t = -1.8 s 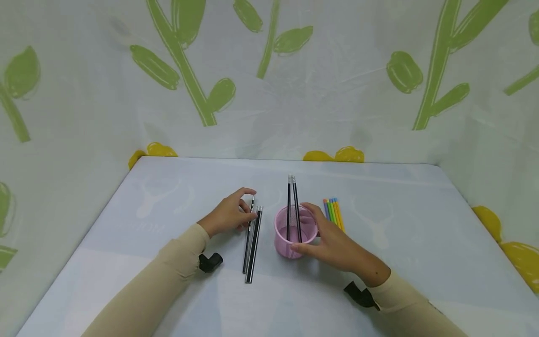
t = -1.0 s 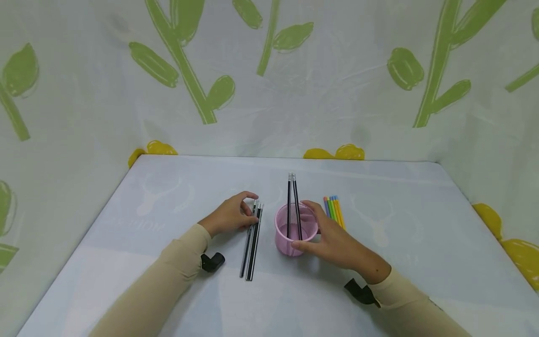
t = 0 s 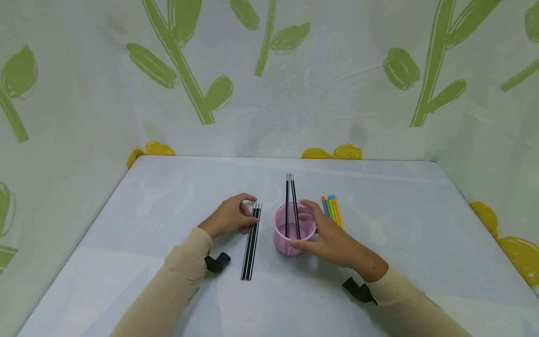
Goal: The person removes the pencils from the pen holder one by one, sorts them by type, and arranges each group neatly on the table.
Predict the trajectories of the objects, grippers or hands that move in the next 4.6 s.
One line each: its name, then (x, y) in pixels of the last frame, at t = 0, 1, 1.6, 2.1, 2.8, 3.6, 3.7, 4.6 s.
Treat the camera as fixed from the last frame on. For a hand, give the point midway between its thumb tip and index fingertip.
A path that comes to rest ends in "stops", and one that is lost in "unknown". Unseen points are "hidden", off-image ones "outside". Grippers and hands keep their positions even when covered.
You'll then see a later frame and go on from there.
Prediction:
left hand: (256, 211) (276, 187) (286, 183) stops

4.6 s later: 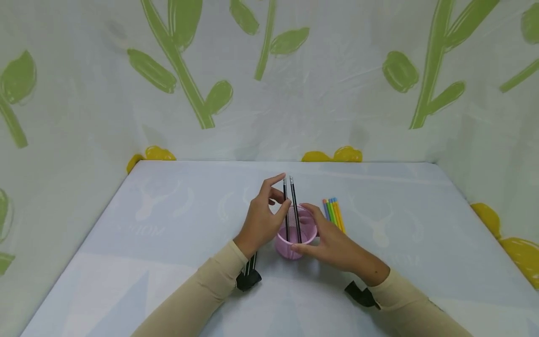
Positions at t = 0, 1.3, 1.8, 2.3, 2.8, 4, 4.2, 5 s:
black striped pencil: (286, 213) (281, 202) (257, 192) (245, 191) (251, 215) (247, 239) stops
left hand: (286, 188) (274, 175) (241, 163) (230, 162) (249, 181) (254, 208) (253, 210) (255, 213)

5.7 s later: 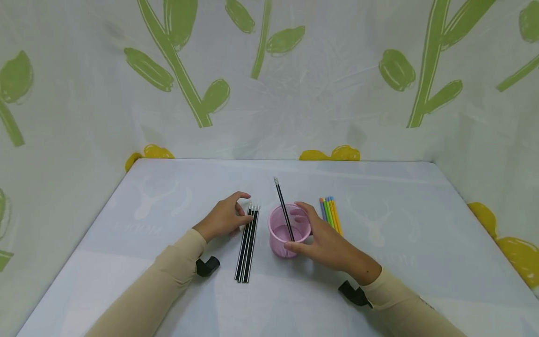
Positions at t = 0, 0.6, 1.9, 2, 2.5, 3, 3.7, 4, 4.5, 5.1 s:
black striped pencil: (285, 212) (285, 212) (284, 214) (283, 214) (283, 213) (282, 213) (283, 213) (283, 213) (280, 209) (257, 191)
left hand: (251, 208) (271, 186) (279, 190) (279, 191) (279, 191) (279, 190) (279, 191) (279, 190) (274, 185) (238, 161)

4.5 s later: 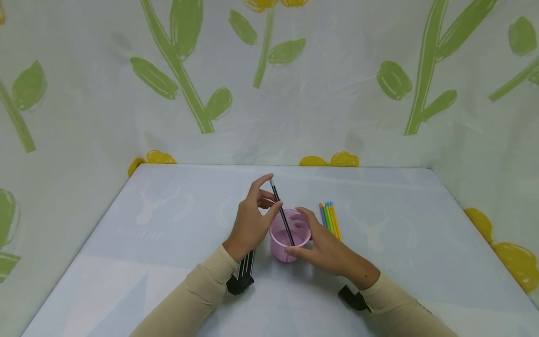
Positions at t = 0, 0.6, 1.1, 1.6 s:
black striped pencil: (282, 213) (260, 197) (242, 214) (239, 232)
left hand: (276, 190) (242, 168) (237, 177) (243, 200)

